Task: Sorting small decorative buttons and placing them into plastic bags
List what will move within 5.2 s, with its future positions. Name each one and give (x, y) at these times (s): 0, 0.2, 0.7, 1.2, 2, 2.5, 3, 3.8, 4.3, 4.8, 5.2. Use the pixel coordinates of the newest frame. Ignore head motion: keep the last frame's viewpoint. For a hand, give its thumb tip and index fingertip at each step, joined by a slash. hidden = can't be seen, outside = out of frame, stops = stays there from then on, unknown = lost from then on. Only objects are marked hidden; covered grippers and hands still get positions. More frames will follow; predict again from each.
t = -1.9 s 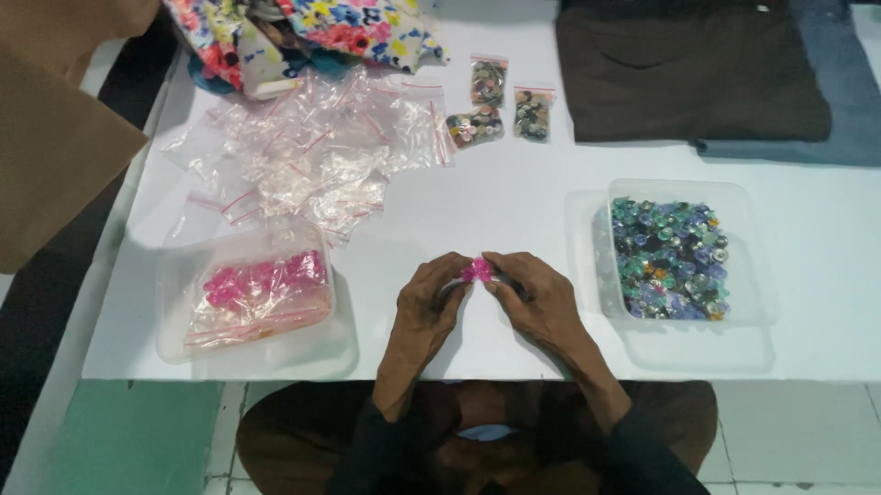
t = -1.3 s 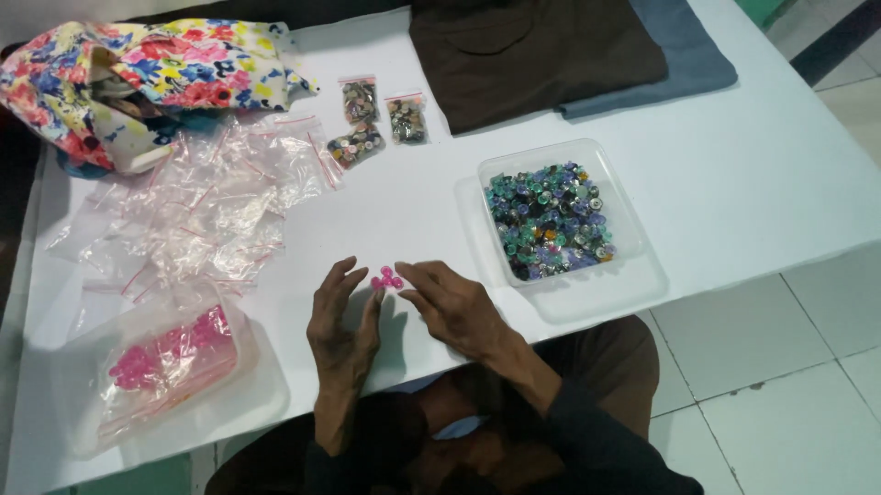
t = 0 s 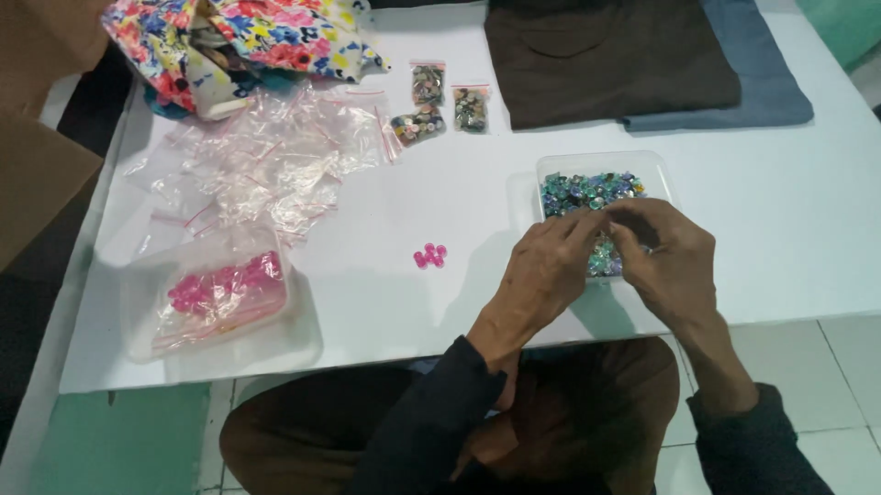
left hand: (592, 238)/(609, 219) (470, 253)/(477, 236) (418, 279)/(401, 248) (415, 272)/(412, 247) (417, 276)/(412, 250) (422, 272)/(414, 249) (420, 269)/(413, 246) (420, 273)/(411, 251) (455, 262)/(448, 240) (549, 252)/(573, 242) (558, 249)/(578, 246)
right hand: (610, 226)/(613, 208) (514, 275)/(522, 260) (429, 274)/(443, 241) (422, 269)/(426, 241) (426, 270)/(428, 241) (435, 265)/(423, 241) (434, 261)/(429, 241) (437, 261)/(435, 237) (464, 279)/(458, 254) (596, 264)/(579, 276) (637, 226)/(606, 239)

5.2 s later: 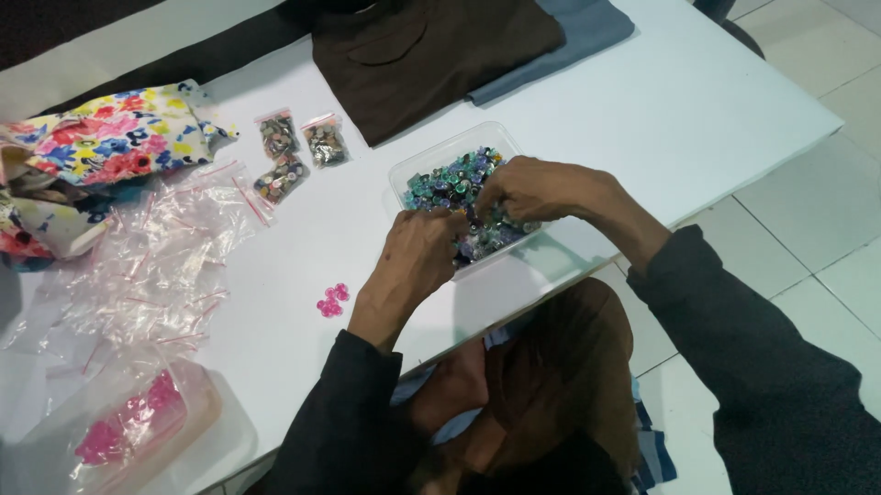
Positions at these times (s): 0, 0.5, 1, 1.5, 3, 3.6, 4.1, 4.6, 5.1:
small clear zip bag: hidden hidden hidden hidden hidden hidden (177, 303) (170, 301) (176, 285)
left hand: (445, 248)/(463, 237) (436, 248)/(448, 235) (433, 236)/(440, 243) (437, 216)/(442, 203) (286, 328)/(275, 316) (225, 360)/(192, 341) (234, 354)/(198, 337) (240, 359)/(197, 337) (223, 346)/(191, 335)
right hand: (499, 200)/(482, 221) (475, 233)/(482, 226) (482, 222)/(485, 222) (451, 205)/(441, 200) (316, 314)/(304, 307) (212, 294)/(217, 286) (186, 283)/(182, 275) (194, 287)/(172, 268) (197, 259)/(190, 257)

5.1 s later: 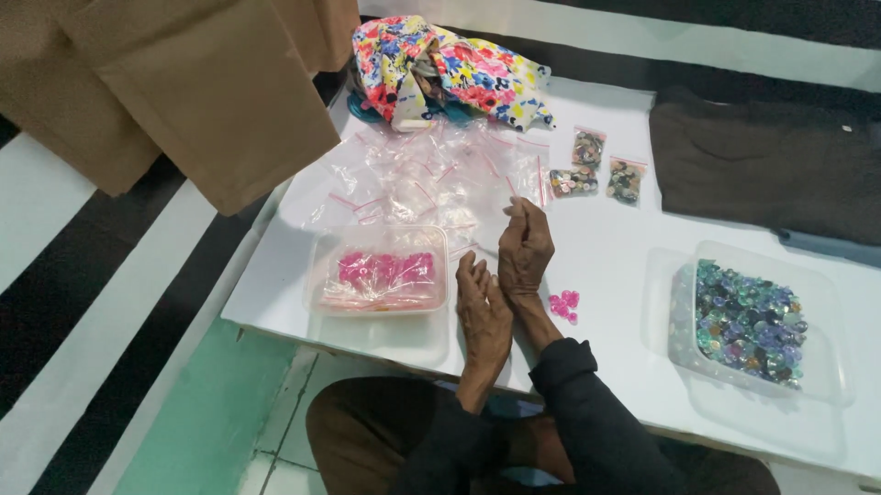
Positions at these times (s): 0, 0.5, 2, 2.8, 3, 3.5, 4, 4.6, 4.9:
small clear zip bag: (489, 209) (537, 256) (618, 390) (630, 431) (629, 424) (600, 424) (581, 406) (548, 317) (560, 305)
left hand: (489, 277)/(469, 251) (529, 287)/(500, 255) (599, 419)/(608, 412) (576, 490)/(620, 437) outside/(622, 440) (580, 465)/(600, 428) (565, 415)/(564, 408) (539, 328)/(536, 325) (553, 313)/(546, 306)
right hand: (522, 204)/(515, 198) (577, 262)/(565, 253) (627, 464)/(629, 427) (677, 473)/(652, 437) outside/(643, 435) (641, 456)/(620, 429) (631, 444)/(588, 398) (575, 302)/(573, 290) (587, 302)/(584, 290)

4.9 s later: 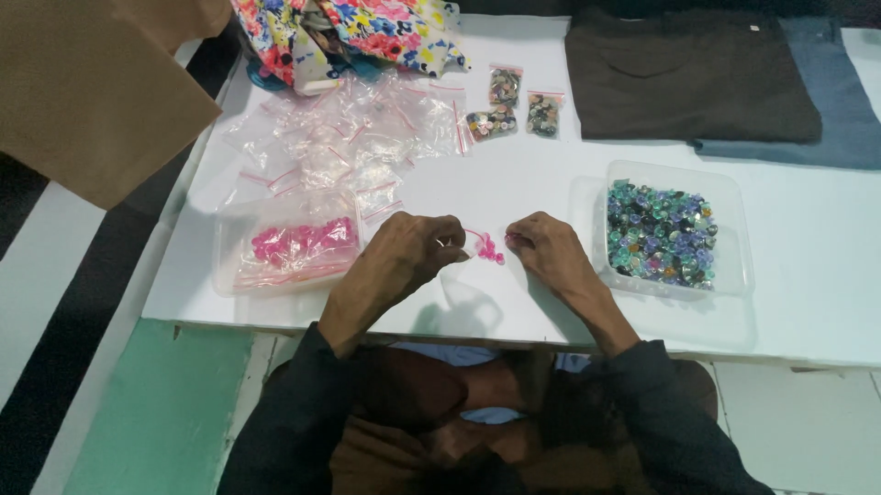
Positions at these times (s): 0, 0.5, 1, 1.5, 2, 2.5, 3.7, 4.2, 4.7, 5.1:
small bunch of pink buttons: (489, 250) (489, 250) (489, 250) (489, 250) (489, 250) (460, 226) (451, 225) (453, 246) (475, 246) (491, 257)
small clear zip bag: (468, 247) (466, 244) (447, 231) (455, 235) (451, 229) (453, 228) (445, 225) (451, 231) (475, 229) (494, 240)
left hand: (462, 256)/(455, 251) (462, 250)/(459, 242) (440, 239)/(437, 229) (451, 242)/(448, 232) (443, 237)/(441, 228) (446, 238)/(444, 227) (444, 232)/(437, 223) (453, 232)/(443, 226) (478, 229)/(476, 216) (482, 225)/(478, 217)
right hand: (510, 242)/(507, 231) (478, 236)/(469, 226) (501, 260)/(496, 245) (493, 231)/(492, 217) (493, 228)/(488, 214) (495, 228)/(491, 217) (490, 236)/(485, 226) (470, 223)/(456, 199) (492, 225)/(505, 161) (510, 236)/(524, 169)

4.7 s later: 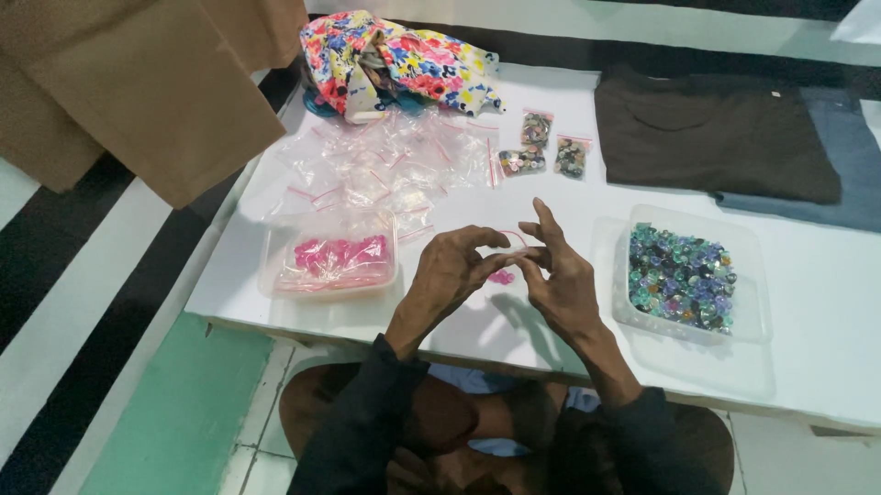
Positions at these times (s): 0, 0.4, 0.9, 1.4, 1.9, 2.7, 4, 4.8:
small bunch of pink buttons: (501, 276) (518, 288) (516, 306) (500, 294) (504, 260) (302, 250) hidden hidden
small clear zip bag: (505, 260) (523, 271) (518, 293) (500, 280) (486, 255) (307, 254) hidden hidden
left hand: (509, 260)/(507, 248) (512, 257)/(509, 249) (519, 285)/(517, 277) (492, 265)/(495, 264) (458, 259)/(449, 241) (340, 295)/(301, 277) (350, 299)/(310, 253) (652, 281)/(688, 277)
right hand: (521, 258)/(539, 200) (539, 269)/(556, 208) (531, 275)/(525, 267) (509, 284)/(504, 276) (505, 259)/(506, 248) (308, 232)/(291, 212) (318, 256)/(301, 249) (692, 286)/(670, 292)

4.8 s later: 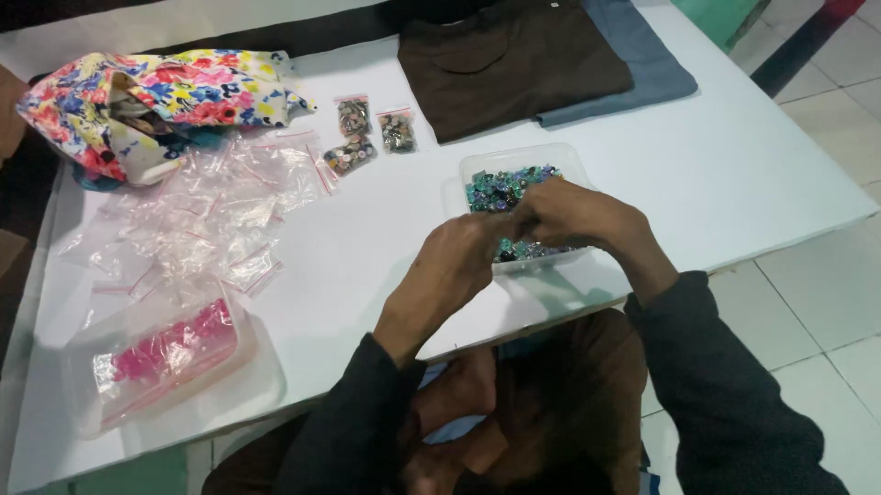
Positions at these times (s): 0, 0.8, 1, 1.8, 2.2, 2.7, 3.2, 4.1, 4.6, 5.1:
left hand: (489, 244)/(518, 227) (494, 232)/(497, 231) (500, 230)/(504, 227) (512, 209)/(514, 198) (517, 209)/(515, 200) (500, 191)/(506, 173) (502, 190)/(506, 177) (517, 207)/(523, 193) (518, 207)/(521, 187) (528, 213)/(528, 203)
right hand: (529, 230)/(515, 243) (533, 235)/(532, 234) (523, 222)/(525, 221) (525, 204)/(512, 197) (524, 209)/(512, 198) (523, 247)/(522, 247) (526, 253)/(533, 250) (535, 235)/(523, 232) (536, 209)/(524, 191) (537, 201)/(531, 194)

